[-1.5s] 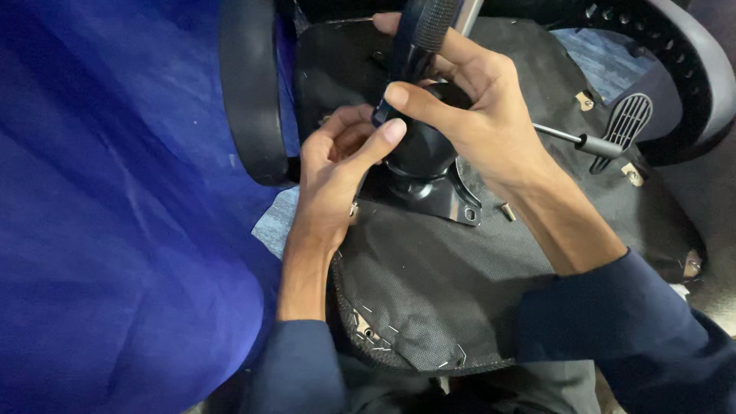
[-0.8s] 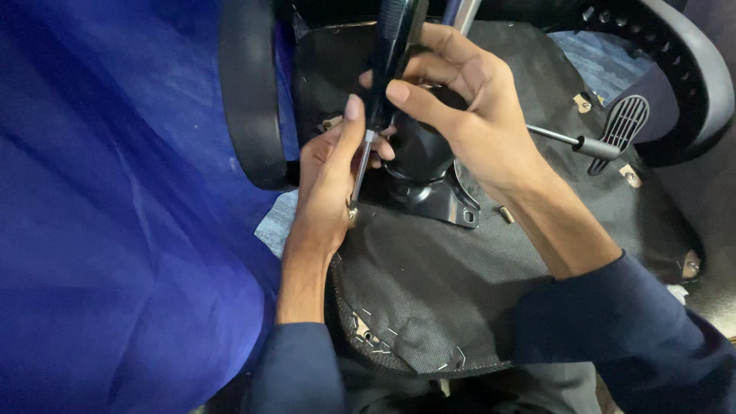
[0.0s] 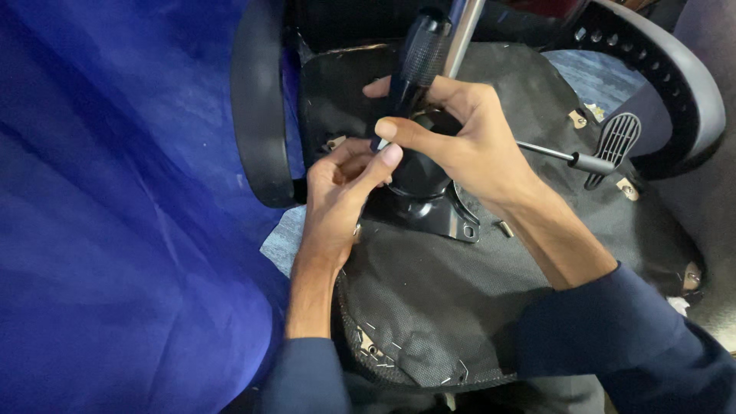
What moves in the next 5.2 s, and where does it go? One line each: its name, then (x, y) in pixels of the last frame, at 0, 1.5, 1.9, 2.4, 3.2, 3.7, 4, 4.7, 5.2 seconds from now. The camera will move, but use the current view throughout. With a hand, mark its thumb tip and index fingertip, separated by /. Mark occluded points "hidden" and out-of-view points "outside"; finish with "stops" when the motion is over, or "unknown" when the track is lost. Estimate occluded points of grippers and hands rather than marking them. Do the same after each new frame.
left hand: (387, 154)/(392, 155) (385, 158)/(387, 155) (375, 143)/(387, 154) (387, 142)/(392, 159) (364, 135)/(395, 170) (354, 127)/(387, 164) (387, 148)/(391, 154) (369, 135)/(398, 170) (363, 137)/(396, 167)
right hand: (385, 132)/(375, 96) (381, 132)/(372, 83) (391, 123)/(381, 63) (397, 124)/(385, 71) (391, 126)/(384, 77) (391, 125)/(384, 68) (389, 134)/(382, 85) (397, 128)/(392, 67) (397, 133)/(388, 99)

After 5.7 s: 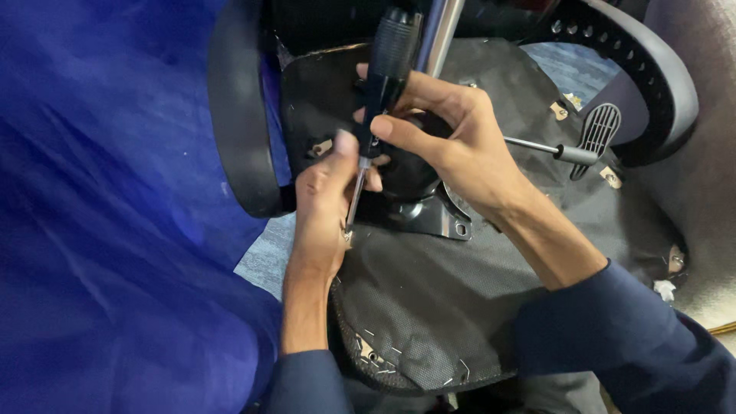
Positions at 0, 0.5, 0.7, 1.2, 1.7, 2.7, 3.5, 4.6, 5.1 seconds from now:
black-handled screwdriver: (377, 113) (372, 114) (372, 114) (374, 112) (369, 111) (370, 103) (366, 114) (379, 101) (382, 99)
left hand: (343, 138)/(379, 176) (339, 140)/(374, 164) (356, 143)/(378, 166) (352, 134)/(375, 167) (350, 137)/(375, 161) (349, 140)/(372, 161) (370, 158)/(377, 175) (324, 186)/(329, 181) (362, 226)/(351, 198)
right hand: (375, 132)/(366, 74) (372, 130)/(363, 84) (381, 125)/(370, 81) (385, 126)/(373, 74) (377, 124)/(368, 82) (371, 126)/(357, 71) (367, 130)/(359, 67) (376, 112)/(374, 70) (385, 105)/(383, 66)

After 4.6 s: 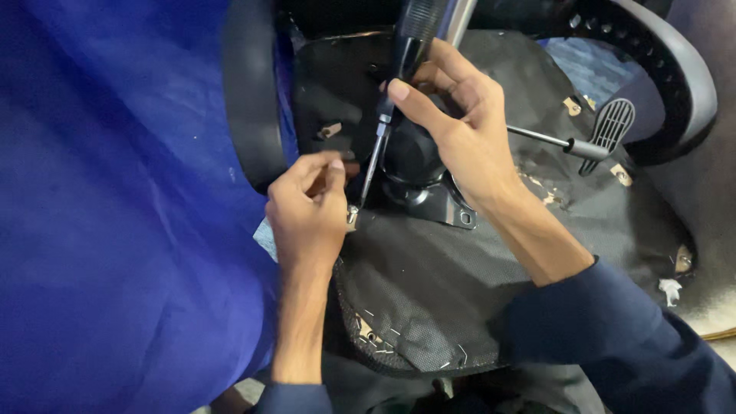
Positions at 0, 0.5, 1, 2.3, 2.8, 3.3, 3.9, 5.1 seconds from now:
black-handled screwdriver: (397, 80) (401, 79) (399, 84) (382, 100) (383, 98) (382, 99) (384, 94) (398, 92)
left hand: (336, 165)/(341, 160) (372, 207)/(362, 178) (365, 211)/(357, 189) (374, 151)/(381, 143) (366, 151)/(393, 173) (367, 158)/(386, 155) (353, 153)/(389, 164) (380, 159)/(393, 153)
right hand: (393, 92)/(394, 49) (403, 85)/(403, 45) (403, 88)/(405, 44) (377, 111)/(387, 47) (378, 113)/(388, 69) (378, 121)/(393, 59) (383, 111)/(402, 43) (390, 115)/(391, 66)

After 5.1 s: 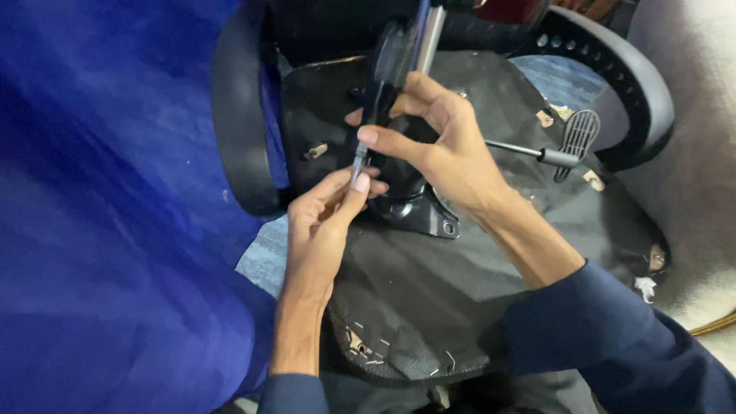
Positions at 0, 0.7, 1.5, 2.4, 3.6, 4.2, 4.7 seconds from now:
black-handled screwdriver: (374, 115) (365, 115) (358, 117) (346, 124) (360, 120) stops
left hand: (362, 179)/(376, 171) (359, 172)/(369, 165) (326, 156)/(363, 174) (332, 160)/(359, 181) (360, 167)/(364, 170) (360, 167)/(366, 169) (360, 170)/(365, 163)
right hand: (366, 138)/(364, 92) (365, 123)/(358, 96) (356, 130)/(352, 93) (345, 140)/(339, 89) (348, 140)/(338, 99) (348, 143)/(342, 95) (350, 146)/(341, 112)

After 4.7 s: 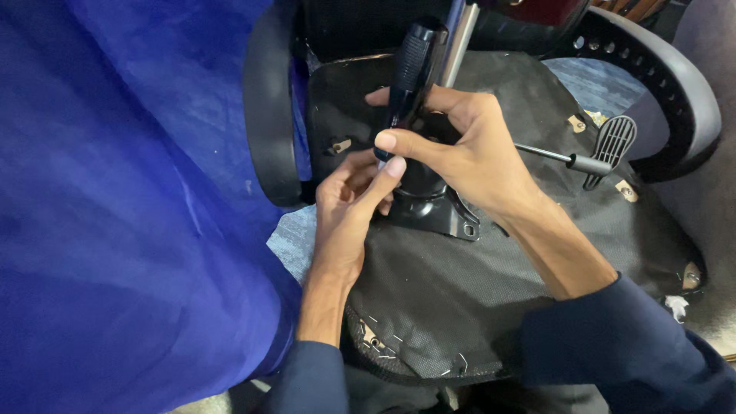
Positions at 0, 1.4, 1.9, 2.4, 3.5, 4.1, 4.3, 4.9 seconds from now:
black-handled screwdriver: (397, 117) (385, 123) (393, 119) (384, 125) (394, 128) (388, 125) stops
left hand: (391, 167)/(394, 161) (377, 161)/(387, 155) (370, 150)/(401, 161) (360, 147)/(384, 137) (378, 162)/(384, 144) (389, 163)/(389, 133) (390, 170)/(379, 141) (372, 156)/(383, 139)
right hand: (384, 141)/(376, 108) (380, 155)/(370, 107) (390, 142)/(386, 75) (387, 148)/(389, 99) (381, 148)/(381, 102) (383, 142)/(380, 77) (381, 137)/(379, 82) (381, 130)/(378, 88)

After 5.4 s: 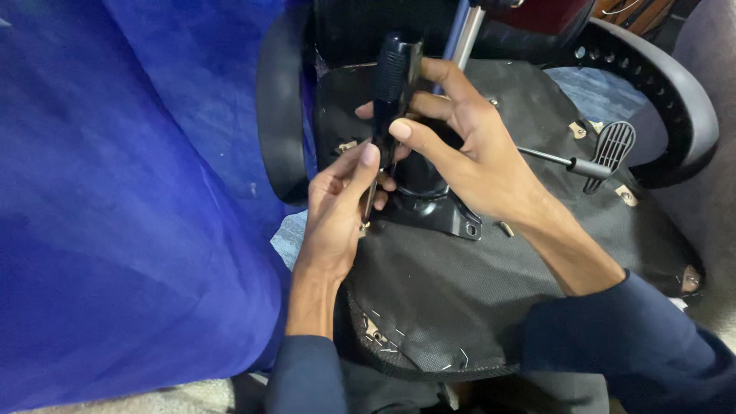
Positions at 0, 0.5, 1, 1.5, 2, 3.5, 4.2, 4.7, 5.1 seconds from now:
black-handled screwdriver: (385, 124) (385, 120) (395, 120) (377, 122) (396, 119) (416, 109) (452, 95) (505, 124) (472, 180)
small metal screw: (365, 225) (365, 225) (365, 225) (365, 225) (365, 225) (360, 216) (350, 193) hidden hidden
left hand: (373, 154)/(392, 147) (364, 150)/(389, 149) (381, 162)/(382, 146) (353, 152)/(388, 161) (373, 159)/(397, 167) (365, 218)/(357, 193) (356, 191)/(359, 190) (389, 189)/(373, 179) (379, 179)/(372, 183)
right hand: (398, 128)/(394, 69) (386, 129)/(387, 82) (383, 130)/(394, 107) (375, 145)/(391, 97) (393, 130)/(401, 84) (414, 114)/(423, 61) (465, 74)/(446, 75) (503, 88)/(480, 90) (434, 178)/(465, 133)

